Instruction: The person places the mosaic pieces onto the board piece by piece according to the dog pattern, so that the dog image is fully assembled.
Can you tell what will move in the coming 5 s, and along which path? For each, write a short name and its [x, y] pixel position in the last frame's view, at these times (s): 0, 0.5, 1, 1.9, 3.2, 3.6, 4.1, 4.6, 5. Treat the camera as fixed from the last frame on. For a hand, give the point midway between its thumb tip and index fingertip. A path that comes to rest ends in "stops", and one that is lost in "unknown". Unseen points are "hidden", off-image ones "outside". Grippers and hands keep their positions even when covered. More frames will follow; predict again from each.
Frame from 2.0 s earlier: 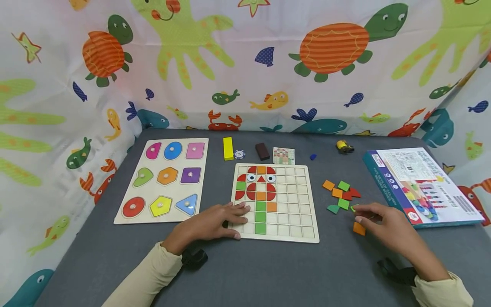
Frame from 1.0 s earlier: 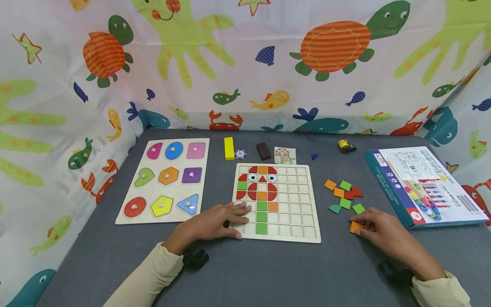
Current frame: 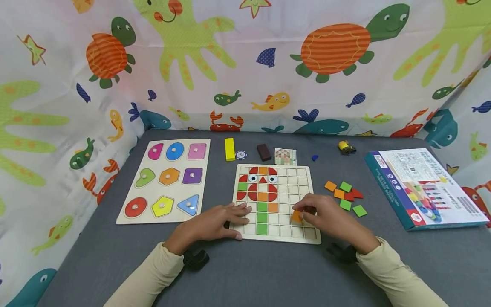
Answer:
orange square tile: [297, 217] [276, 217] stops
red quarter-circle tile: [357, 194] [357, 194] [357, 194] hidden [355, 188] [328, 180] [298, 183] [283, 181] [282, 179]
right hand: [298, 212] [277, 211] [273, 212] [335, 178] [352, 187] [328, 179] [300, 180] [285, 178] [282, 177]

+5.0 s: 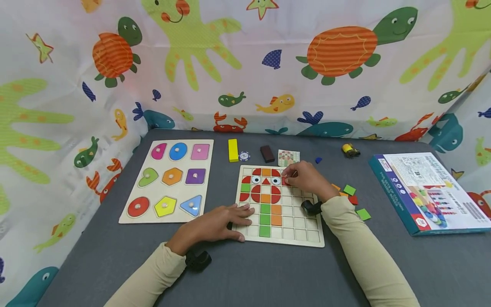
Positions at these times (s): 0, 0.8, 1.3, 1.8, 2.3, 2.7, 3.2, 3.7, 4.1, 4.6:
light green square tile: [349, 190] [349, 190] [349, 190] [349, 190] [326, 180] [306, 183] [287, 188] stops
right hand: [285, 178] [323, 178] [345, 185] [346, 190] [327, 177] [307, 179] [288, 185] [286, 187] [301, 184] [338, 195]

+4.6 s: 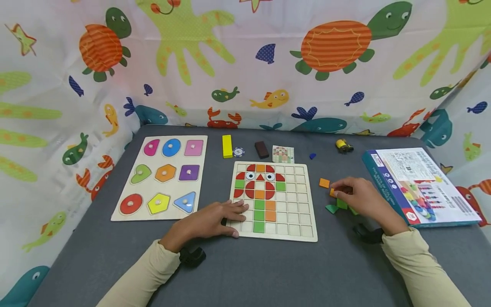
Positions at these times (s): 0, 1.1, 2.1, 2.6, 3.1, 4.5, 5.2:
red quarter-circle tile: hidden hidden [342, 194] [324, 185] [292, 191] [282, 195] [282, 195]
right hand: [332, 191] [342, 198] [342, 190] [325, 184] [293, 190] [300, 180] [319, 183]

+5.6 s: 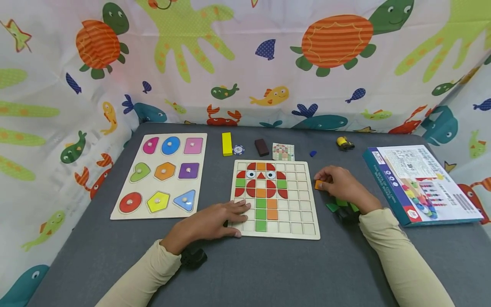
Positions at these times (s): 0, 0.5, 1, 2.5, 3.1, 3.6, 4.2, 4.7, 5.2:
orange square tile: [318, 184] [306, 184] [286, 201] stops
orange square tile: [335, 191] [335, 191] [335, 191] [334, 192] [329, 190] [309, 200] [282, 214] stops
right hand: [318, 182] [307, 182] [287, 197] [331, 191] [325, 189] [308, 197] [283, 212] [285, 213] [312, 203]

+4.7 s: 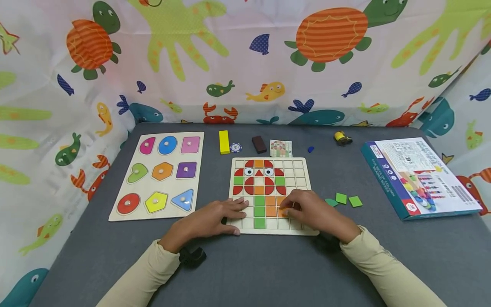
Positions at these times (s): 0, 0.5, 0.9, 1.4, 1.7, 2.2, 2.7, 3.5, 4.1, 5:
dark green quarter-circle tile: [331, 202] [331, 202] [331, 202] [331, 202] [329, 202] [313, 194] [293, 202] stops
light green square tile: [341, 198] [341, 198] [341, 198] [341, 198] [341, 198] [341, 198] [341, 198] [338, 198] [337, 198] [294, 212]
right hand: [284, 210] [310, 199] [327, 195] [328, 200] [327, 201] [313, 192] [294, 198] [320, 193] [332, 197] [294, 209]

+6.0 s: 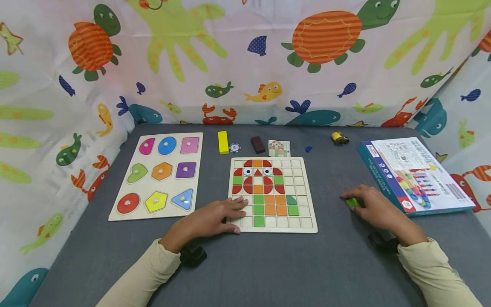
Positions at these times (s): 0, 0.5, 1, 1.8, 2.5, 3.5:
light green square tile: [352, 203] [341, 205] [304, 216] [294, 222] stops
small blue piece: [308, 149] [308, 149] [308, 149] [308, 149] [308, 149] [316, 158]
right hand: [346, 201] [334, 204] [303, 211] [296, 194] [305, 154] [317, 156]

